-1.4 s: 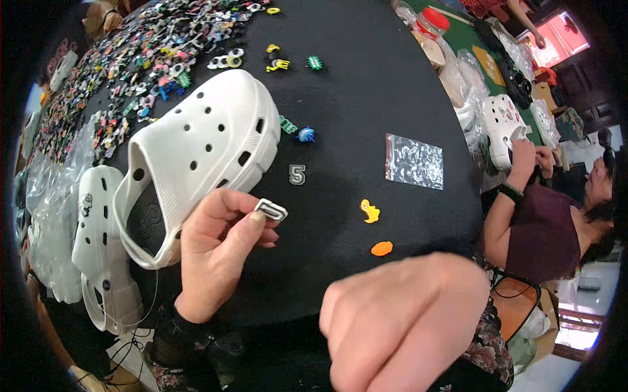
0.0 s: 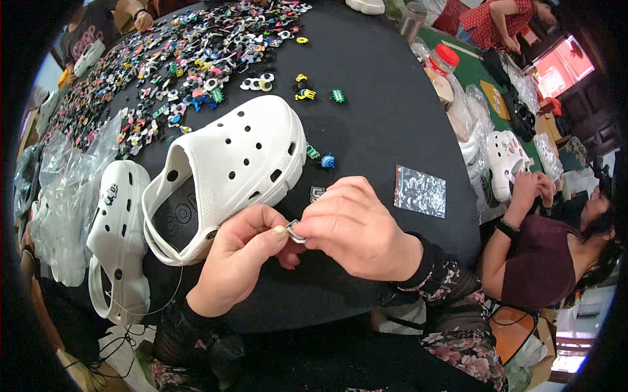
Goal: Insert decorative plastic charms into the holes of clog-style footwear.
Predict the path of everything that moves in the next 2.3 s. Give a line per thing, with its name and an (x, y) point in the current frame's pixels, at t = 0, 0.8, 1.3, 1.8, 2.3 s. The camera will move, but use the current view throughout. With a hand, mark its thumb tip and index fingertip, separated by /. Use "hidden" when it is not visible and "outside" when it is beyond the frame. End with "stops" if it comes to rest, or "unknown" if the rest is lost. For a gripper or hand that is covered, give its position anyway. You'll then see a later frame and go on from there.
white and black number charm: (295, 232) (310, 154) (305, 77) (258, 85) (252, 104)
left hand: (280, 228)/(287, 231) (288, 232)/(293, 235) (387, 294)/(376, 245) (351, 260)/(345, 234) (359, 274)/(351, 233)
right hand: (313, 241)/(303, 225) (323, 153)/(311, 151) (318, 81)/(312, 77) (277, 86)/(271, 78) (265, 112)/(262, 107)

